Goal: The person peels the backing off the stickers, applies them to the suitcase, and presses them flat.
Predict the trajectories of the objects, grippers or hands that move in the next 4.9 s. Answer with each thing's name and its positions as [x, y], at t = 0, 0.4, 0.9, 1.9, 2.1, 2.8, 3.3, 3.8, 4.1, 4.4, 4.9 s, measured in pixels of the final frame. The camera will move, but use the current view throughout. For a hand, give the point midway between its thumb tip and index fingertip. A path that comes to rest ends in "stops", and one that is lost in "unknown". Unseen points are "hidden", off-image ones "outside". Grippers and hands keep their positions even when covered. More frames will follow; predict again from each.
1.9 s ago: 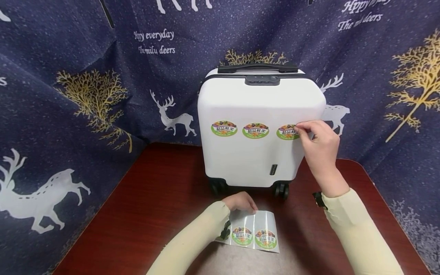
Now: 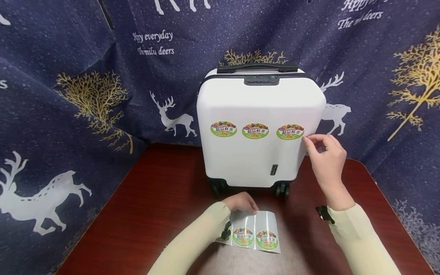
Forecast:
glossy sticker backing sheet: [250, 231] [250, 230] [250, 230] [251, 229] [251, 228] [251, 227] [258, 229] [256, 227] [252, 226] [252, 225] [258, 222]
oval green fruit sticker: [267, 240] [267, 240] [267, 240] [267, 240] [267, 240] [274, 230] [281, 217] [271, 208] [264, 205] [260, 202] [251, 197]
left hand: [256, 214] [257, 214] [257, 214] [257, 212] [257, 212] [256, 209] [255, 207] [254, 195] [253, 199] [247, 197] [237, 198]
right hand: [308, 136] [310, 154] [300, 181] [283, 218] [282, 224] [283, 233] [285, 214] [272, 203] [265, 199] [266, 195] [276, 223]

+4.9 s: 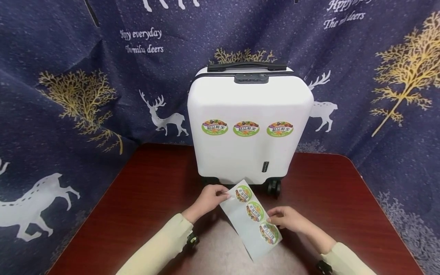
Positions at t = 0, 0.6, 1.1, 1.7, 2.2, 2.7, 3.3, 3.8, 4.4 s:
glossy sticker backing sheet: [250, 219] [248, 214] [244, 221] [238, 222] [237, 222] stops
oval green fruit sticker: [243, 194] [236, 192] [225, 204] [218, 209] [216, 209] stops
left hand: [229, 196] [223, 200] [216, 214] [211, 213] [209, 204] stops
right hand: [268, 219] [280, 223] [273, 214] [265, 212] [263, 211] [262, 211] [259, 205] [233, 204] [212, 203]

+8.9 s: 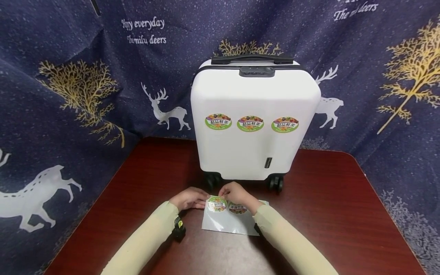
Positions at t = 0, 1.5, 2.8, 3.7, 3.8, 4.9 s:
oval green fruit sticker: [217, 204] [217, 203] [218, 202] [219, 203] [218, 202] [216, 169]
right hand: [221, 199] [221, 199] [222, 199] [221, 198] [221, 197] [219, 167]

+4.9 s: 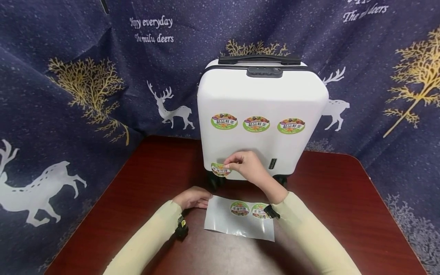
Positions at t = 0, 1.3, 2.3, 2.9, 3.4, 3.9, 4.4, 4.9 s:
oval green fruit sticker: [221, 169] [222, 153] stops
right hand: [223, 166] [226, 147] [226, 145] [225, 144] [225, 145] [230, 149] [236, 154] [238, 167]

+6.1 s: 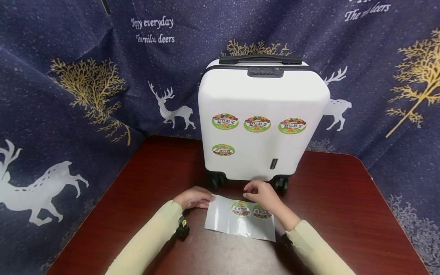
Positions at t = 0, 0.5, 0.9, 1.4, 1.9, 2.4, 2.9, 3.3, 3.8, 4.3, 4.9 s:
left hand: [214, 200] [213, 201] [213, 201] [216, 198] [223, 200] [225, 203] [231, 204] stops
right hand: [244, 194] [242, 203] [240, 205] [241, 202] [241, 202] [240, 205] [239, 204] [235, 203] [235, 203] [234, 201] [238, 203]

